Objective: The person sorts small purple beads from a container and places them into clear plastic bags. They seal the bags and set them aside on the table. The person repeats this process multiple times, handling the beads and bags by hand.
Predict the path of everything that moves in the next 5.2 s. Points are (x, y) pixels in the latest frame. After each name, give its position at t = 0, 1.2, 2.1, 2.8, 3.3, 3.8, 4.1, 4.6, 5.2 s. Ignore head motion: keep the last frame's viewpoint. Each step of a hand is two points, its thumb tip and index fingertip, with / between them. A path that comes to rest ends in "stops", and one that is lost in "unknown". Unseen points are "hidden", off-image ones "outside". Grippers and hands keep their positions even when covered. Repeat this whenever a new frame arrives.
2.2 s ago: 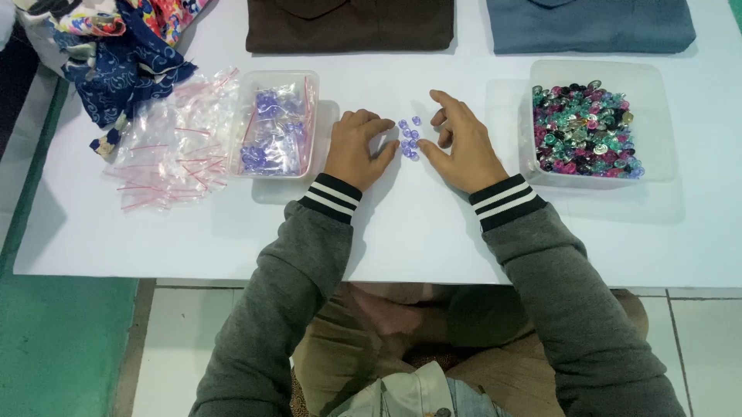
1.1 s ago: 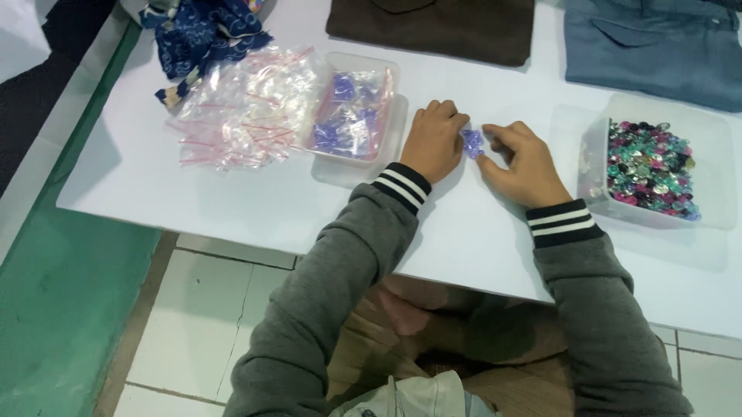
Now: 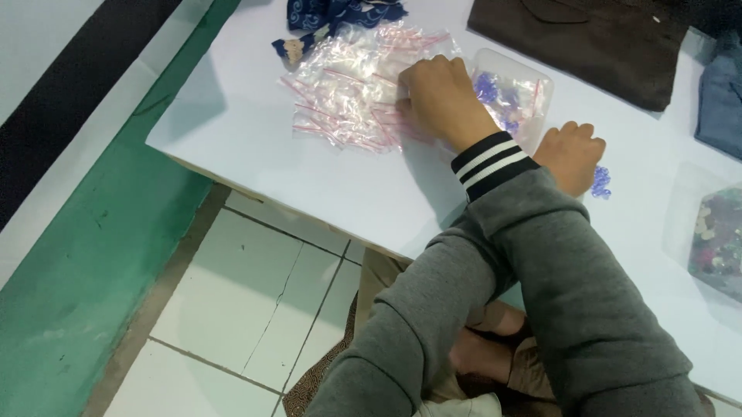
small clear zip bag: hidden (641, 125) (653, 131) (661, 134) (656, 137) (661, 137) (677, 119) (647, 106) (650, 117)
left hand: (579, 161)/(590, 159) (627, 146)/(656, 80) (642, 155)/(684, 101) (650, 160)/(684, 103) (653, 161)/(684, 104) (651, 148)/(689, 114) (657, 134)/(673, 123) (647, 140)/(660, 138) (649, 144)/(652, 144)
right hand: (408, 104)/(412, 98) (647, 140)/(632, 136) (672, 136)/(650, 131) (693, 130)/(665, 135) (694, 131)/(664, 135) (685, 129)/(660, 126) (686, 125)/(668, 117) (666, 129)/(650, 124) (657, 130)/(642, 131)

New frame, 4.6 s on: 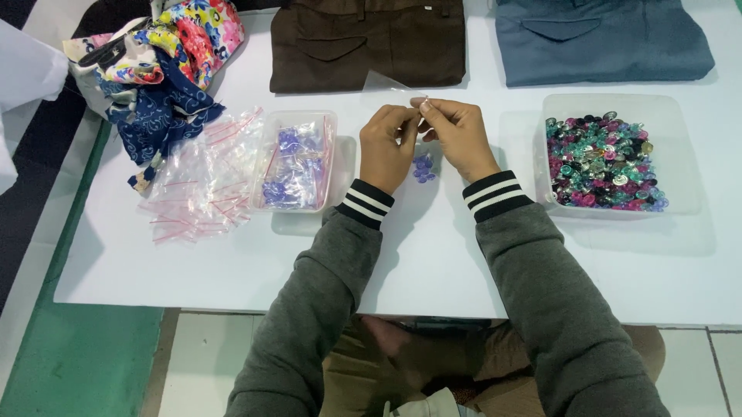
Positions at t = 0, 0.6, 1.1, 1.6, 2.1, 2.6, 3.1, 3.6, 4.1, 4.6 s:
small clear zip bag: (397, 95) (405, 102) (412, 103) (409, 108) (418, 114) (419, 115) (400, 108) (401, 109) (402, 108) (425, 119)
left hand: (415, 119)/(419, 114) (416, 122)/(415, 122) (406, 117)/(403, 123) (405, 126)/(406, 94) (430, 138)/(416, 84) (424, 126)/(419, 84) (418, 111)/(392, 81) (420, 113)/(391, 81) (420, 113)/(393, 81) (443, 126)/(420, 91)
right hand: (422, 104)/(416, 103) (419, 107)/(415, 111) (434, 118)/(426, 111) (422, 127)/(417, 114) (448, 130)/(418, 115) (444, 134)/(417, 111) (444, 138)/(431, 128) (424, 160)/(430, 152) (435, 121)/(428, 117) (431, 94)/(429, 85)

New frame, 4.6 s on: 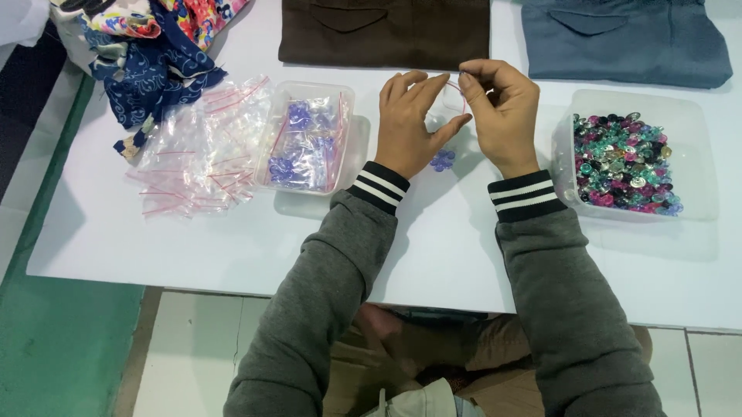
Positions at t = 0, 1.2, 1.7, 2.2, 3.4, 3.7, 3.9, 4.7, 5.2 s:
small clear zip bag: (448, 107) (427, 99) (444, 106) (438, 101) (440, 107) (442, 105) (436, 100) (453, 112) (458, 118)
bunch of small purple beads: (443, 160) (443, 160) (443, 160) (443, 160) (432, 117) (433, 116) (427, 112) (445, 122) (451, 127)
left hand: (466, 116)/(446, 76) (444, 102)/(422, 69) (462, 114)/(443, 78) (455, 106)/(434, 74) (458, 114)/(442, 76) (462, 111)/(440, 76) (455, 102)/(433, 73) (472, 117)/(454, 83) (473, 126)/(461, 87)
right hand: (462, 80)/(460, 70) (449, 161)/(441, 149) (465, 92)/(464, 76) (492, 104)/(475, 103) (458, 91)/(460, 82) (483, 80)/(481, 78) (460, 146)/(461, 130) (483, 106)/(480, 97) (483, 130)/(463, 113)

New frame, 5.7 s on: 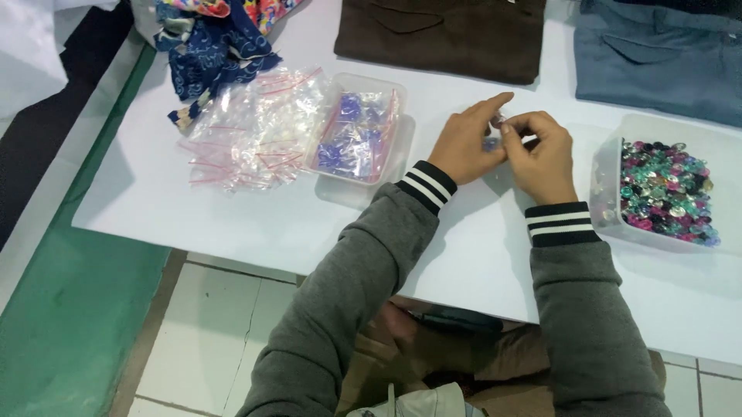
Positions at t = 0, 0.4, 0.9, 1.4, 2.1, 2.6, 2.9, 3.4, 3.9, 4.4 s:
small clear zip bag: (495, 133) (500, 139) (504, 134) (504, 131) (365, 120) (343, 112) (346, 110) (363, 119) (372, 124) (372, 124)
bunch of small purple beads: (492, 145) (497, 148) (497, 145) (488, 140) (346, 120) (331, 107) (336, 103) (348, 112) (360, 121) (360, 121)
left hand: (506, 148)/(509, 94) (496, 118)/(502, 121) (497, 132)/(500, 111) (491, 137)/(487, 109) (354, 109)/(344, 75) (323, 124)/(321, 103) (332, 126)/(331, 103) (347, 116)/(346, 79) (466, 188)/(478, 154) (528, 158)/(507, 121)
right hand: (510, 129)/(506, 131) (509, 125)/(508, 132) (521, 120)/(523, 133) (533, 128)/(532, 142) (392, 119)/(398, 127) (344, 129)/(345, 92) (342, 140)/(347, 118) (388, 147)/(393, 113) (490, 176)/(492, 151) (530, 236)/(546, 206)

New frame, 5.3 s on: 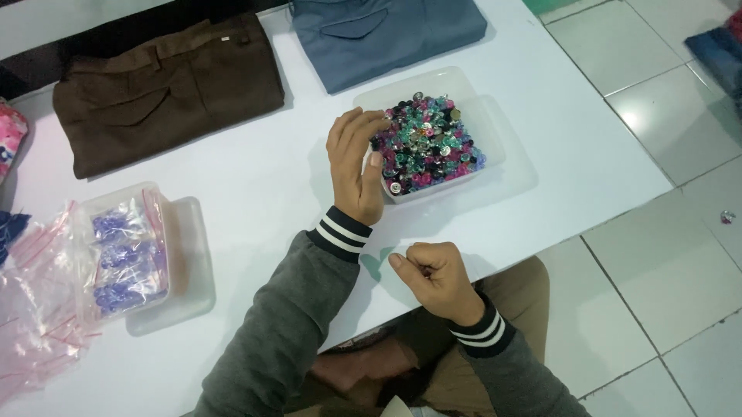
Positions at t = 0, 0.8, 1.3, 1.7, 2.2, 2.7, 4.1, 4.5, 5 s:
left hand: (374, 153)/(392, 122) (365, 145)/(387, 126) (371, 143)/(388, 120) (379, 146)/(392, 157) (383, 147)/(397, 144) (376, 150)/(388, 128) (398, 162)/(396, 143) (377, 141)/(394, 123) (401, 166)/(403, 157)
right hand: (396, 253)/(423, 287) (425, 113)/(428, 116) (417, 110)/(416, 106) (431, 137)/(427, 145) (430, 139)/(409, 136) (413, 149)/(400, 145) (443, 136)/(452, 148) (447, 117)/(424, 119) (446, 132)/(435, 135)

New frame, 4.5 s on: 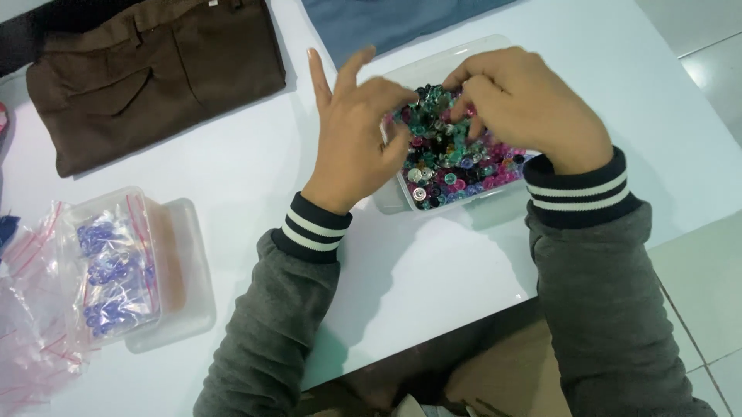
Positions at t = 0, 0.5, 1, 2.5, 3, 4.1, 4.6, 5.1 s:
left hand: (391, 125)/(413, 102) (422, 158)/(424, 143) (403, 148)/(415, 122) (394, 141)/(420, 117) (389, 131)/(417, 109) (414, 114)/(417, 98) (413, 117)/(412, 100) (406, 112)/(402, 100)
right hand: (483, 92)/(451, 92) (480, 110)/(466, 112) (462, 115)/(449, 115) (458, 114)/(448, 98) (453, 106)/(445, 99) (430, 97)/(415, 8) (482, 76)/(471, 65) (475, 44)/(469, 38)

